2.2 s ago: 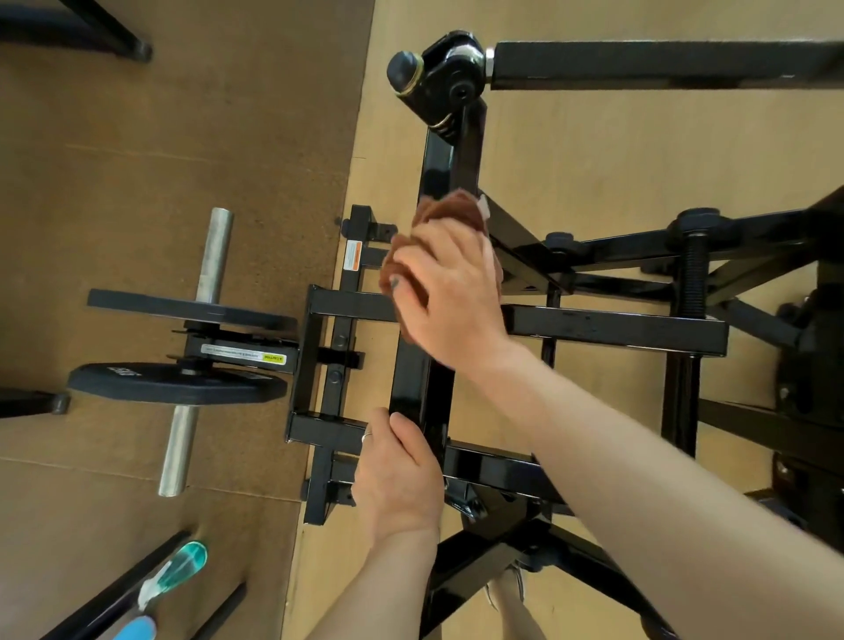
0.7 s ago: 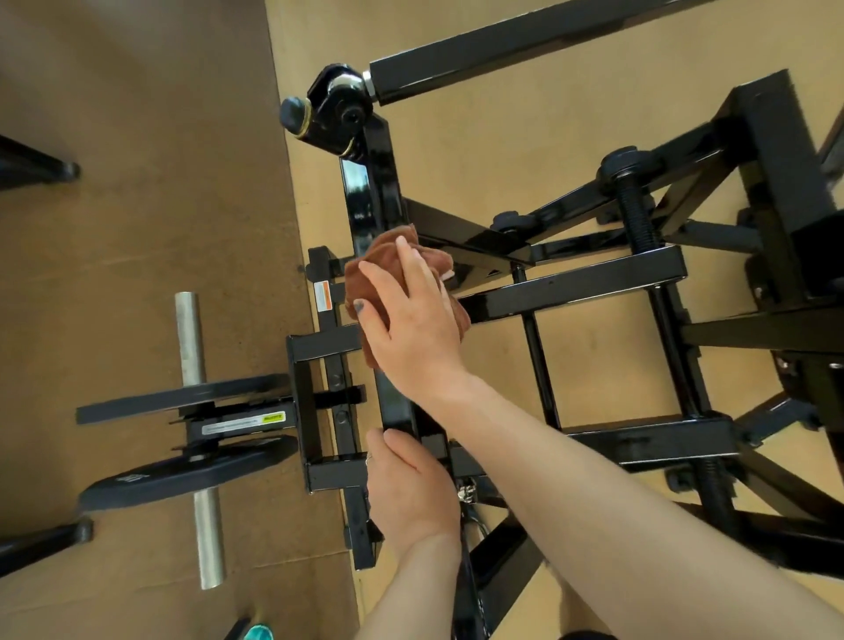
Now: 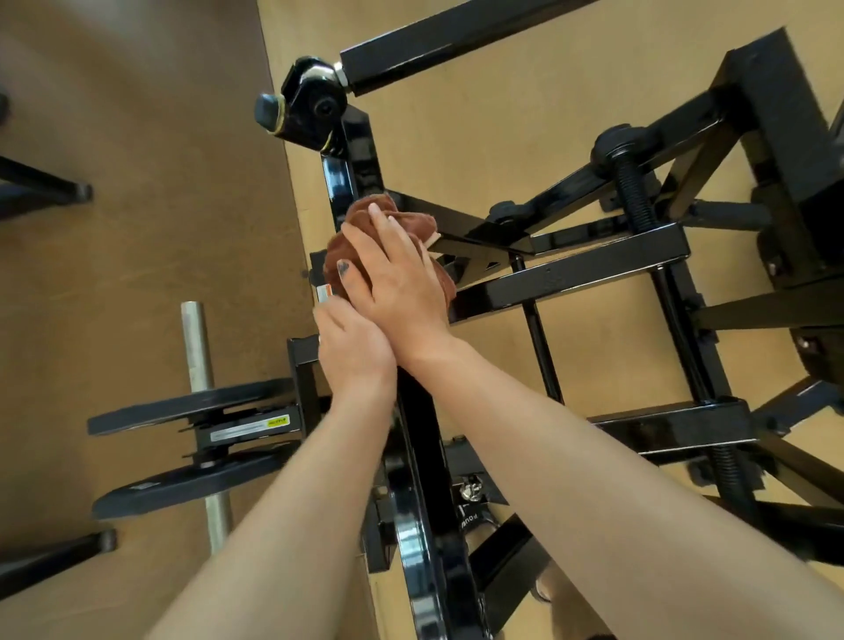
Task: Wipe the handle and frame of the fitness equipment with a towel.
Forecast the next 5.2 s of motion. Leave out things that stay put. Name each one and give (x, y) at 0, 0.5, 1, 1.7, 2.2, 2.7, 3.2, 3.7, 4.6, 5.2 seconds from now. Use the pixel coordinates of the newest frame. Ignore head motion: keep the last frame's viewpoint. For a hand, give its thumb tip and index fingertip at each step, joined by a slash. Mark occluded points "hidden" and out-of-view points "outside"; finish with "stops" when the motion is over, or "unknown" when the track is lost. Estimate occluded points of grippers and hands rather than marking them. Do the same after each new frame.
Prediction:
brown towel: (388, 251) (395, 211) (483, 238) (489, 241) (432, 230) (389, 213) (471, 553) (507, 507) (535, 502) (543, 495)
left hand: (330, 296)/(356, 295) (337, 238)/(353, 267) (336, 252)/(360, 278) (338, 250)/(366, 279) (338, 248)/(356, 275) (335, 244)/(339, 266) (404, 393)/(358, 370) (410, 393)/(361, 369) stops
right hand: (350, 258)/(349, 225) (407, 174)/(389, 178) (496, 197)/(487, 219) (506, 203)/(504, 213) (437, 186)/(444, 200) (393, 185)/(390, 188) (480, 521)/(473, 508) (524, 491)/(509, 499) (518, 493)/(555, 499) (543, 473)/(553, 480)

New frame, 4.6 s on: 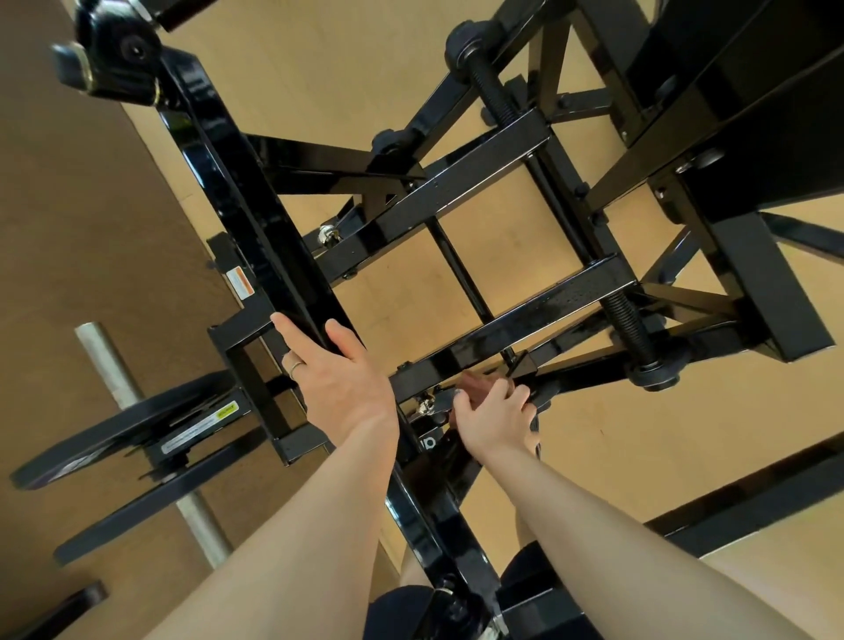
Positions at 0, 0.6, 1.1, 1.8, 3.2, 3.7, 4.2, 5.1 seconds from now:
brown towel: (479, 393) (486, 387) (501, 380) (483, 417) (448, 430) (434, 341) (563, 292) (574, 287)
right hand: (462, 390)/(495, 385) (481, 369)/(492, 373) (488, 358)/(496, 363) (468, 388)/(485, 403) (435, 412)/(447, 418) (418, 365)/(412, 343) (551, 312)/(532, 278) (549, 315)/(538, 280)

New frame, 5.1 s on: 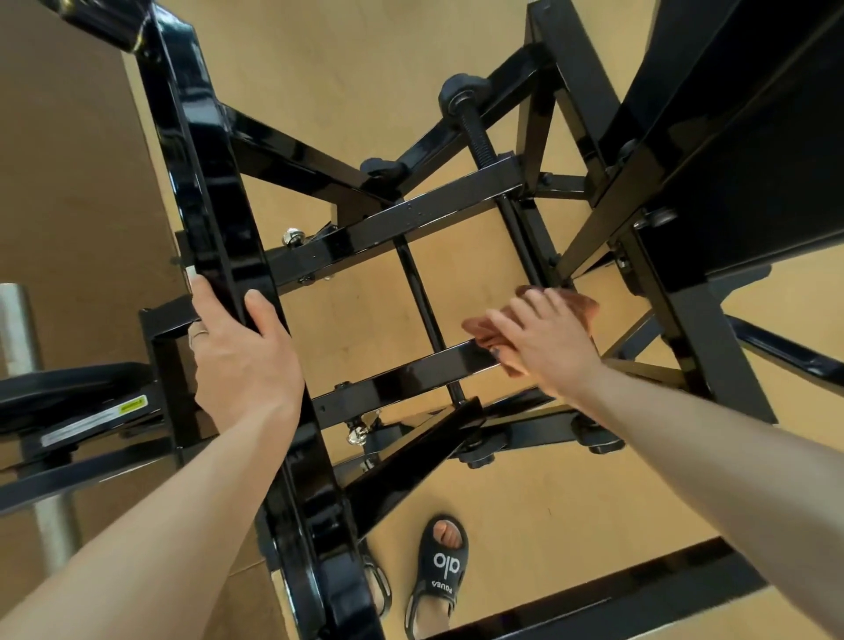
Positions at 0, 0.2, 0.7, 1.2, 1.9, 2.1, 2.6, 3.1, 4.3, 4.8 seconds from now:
brown towel: (527, 326) (423, 360) (511, 331) (378, 378) (353, 224) (340, 233) (473, 176) (358, 228) (448, 198) (327, 244)
left hand: (247, 291)/(193, 276) (247, 291)/(193, 275) (248, 289)/(194, 274) (251, 289)/(193, 269) (225, 182)/(170, 163) (226, 184)/(176, 168) (227, 185)/(173, 168) (226, 184)/(174, 170) stops
right hand: (499, 350)/(494, 315) (402, 388)/(394, 354) (492, 353)/(475, 319) (357, 397)/(349, 371) (323, 229)/(328, 208) (319, 252)/(313, 230) (459, 189)/(452, 165) (345, 244)/(328, 219) (425, 237)/(401, 200) (346, 287)/(297, 264)

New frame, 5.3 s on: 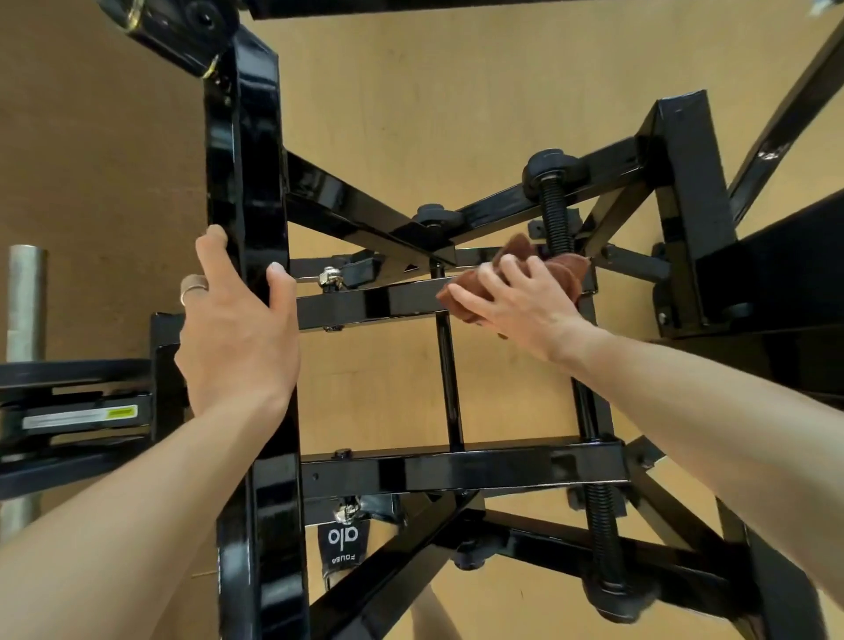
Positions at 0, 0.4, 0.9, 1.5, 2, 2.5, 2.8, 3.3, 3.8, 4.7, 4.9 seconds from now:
brown towel: (514, 281) (426, 297) (565, 328) (580, 391) (570, 338) (578, 370) (572, 334) (572, 411) (363, 483) outside (181, 597)
left hand: (269, 261)/(217, 233) (270, 265)/(225, 237) (272, 262)/(222, 235) (270, 263)/(219, 232) (267, 263)/(218, 232) (268, 263)/(216, 232) (270, 264)/(222, 238) (267, 263)/(219, 236) (177, 452)/(175, 402) (71, 616)/(116, 599) (145, 572)/(176, 550)
right hand: (516, 325)/(466, 277) (412, 330)/(384, 288) (531, 337)/(563, 286) (555, 406)/(555, 361) (547, 353)/(551, 315) (551, 379)/(558, 343) (544, 354)/(552, 316) (556, 435)/(566, 396) (341, 428)/(363, 408) (105, 616)/(150, 590) (167, 577)/(221, 552)

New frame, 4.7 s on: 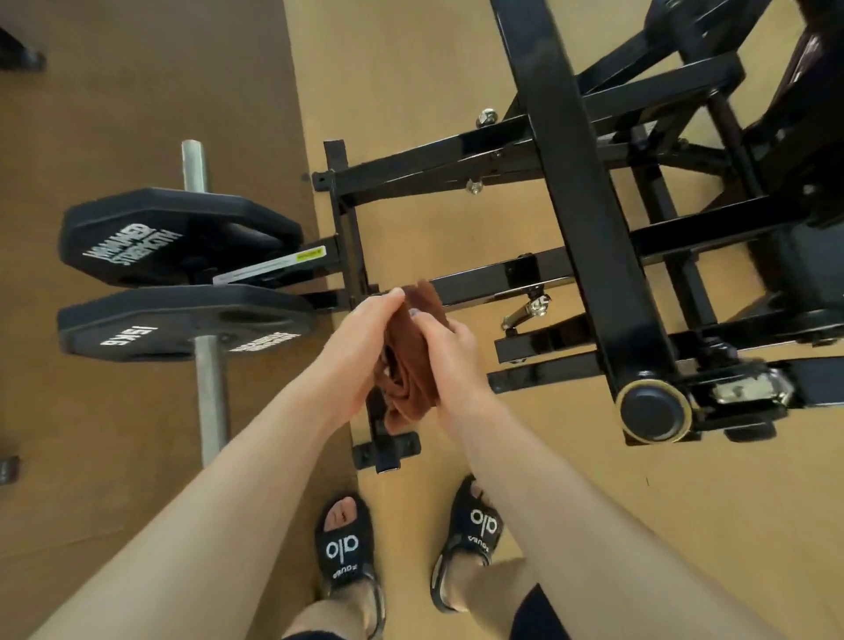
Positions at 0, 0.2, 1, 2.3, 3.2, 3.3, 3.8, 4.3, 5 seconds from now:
brown towel: (410, 356) (437, 342) (490, 280) (447, 277) (517, 258) (485, 264) (473, 267) (372, 284) (344, 291)
left hand: (399, 291)/(410, 307) (416, 304)/(424, 304) (443, 310)/(425, 279) (399, 324)/(381, 295) (397, 322)/(381, 287) (397, 321)/(383, 287) (391, 324)/(383, 292) (334, 285)/(323, 243) (328, 293)/(325, 243)
right hand: (411, 310)/(421, 320) (433, 310)/(461, 308) (477, 277)/(498, 265) (441, 288)/(450, 274) (506, 264)/(523, 246) (470, 273)/(486, 256) (463, 276)/(474, 258) (355, 308)/(360, 287) (345, 325)/(336, 306)

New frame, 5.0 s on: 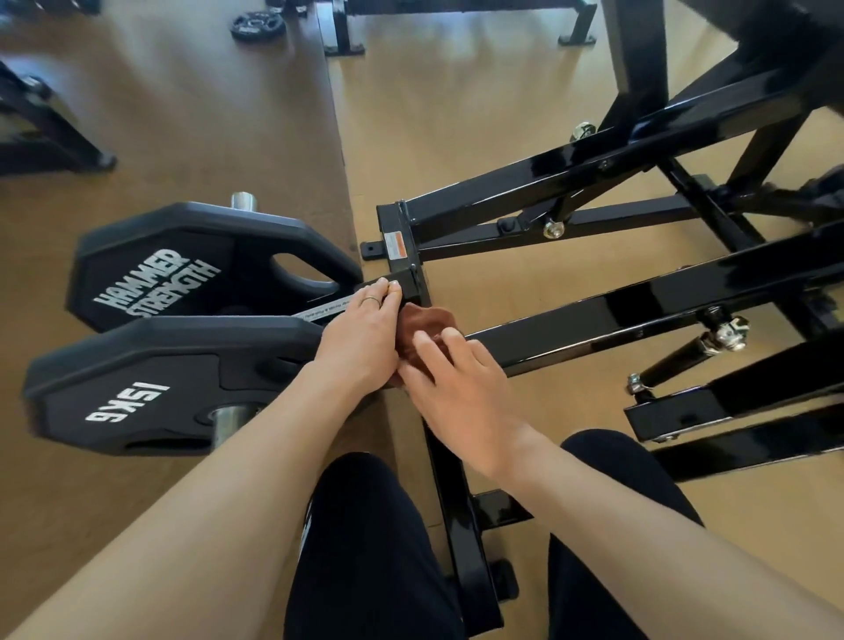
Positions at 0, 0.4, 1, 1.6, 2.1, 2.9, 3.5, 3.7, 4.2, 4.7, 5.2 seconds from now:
brown towel: (423, 333) (430, 321) (422, 305) (411, 256) (415, 194) (447, 175) (540, 142) (497, 157) (502, 155) (524, 138) (406, 210)
left hand: (398, 339)/(397, 272) (386, 337)/(394, 270) (394, 271)/(390, 268) (395, 240)/(397, 266) (386, 242)/(397, 271) stops
right hand: (425, 381)/(412, 354) (435, 348)/(432, 322) (420, 299)/(420, 286) (417, 236)/(414, 234) (402, 212)/(400, 199) (442, 197)/(440, 185) (528, 162)/(526, 158) (493, 184)/(492, 170) (490, 187)/(489, 183) (516, 147)/(518, 150) (398, 220)/(390, 212)

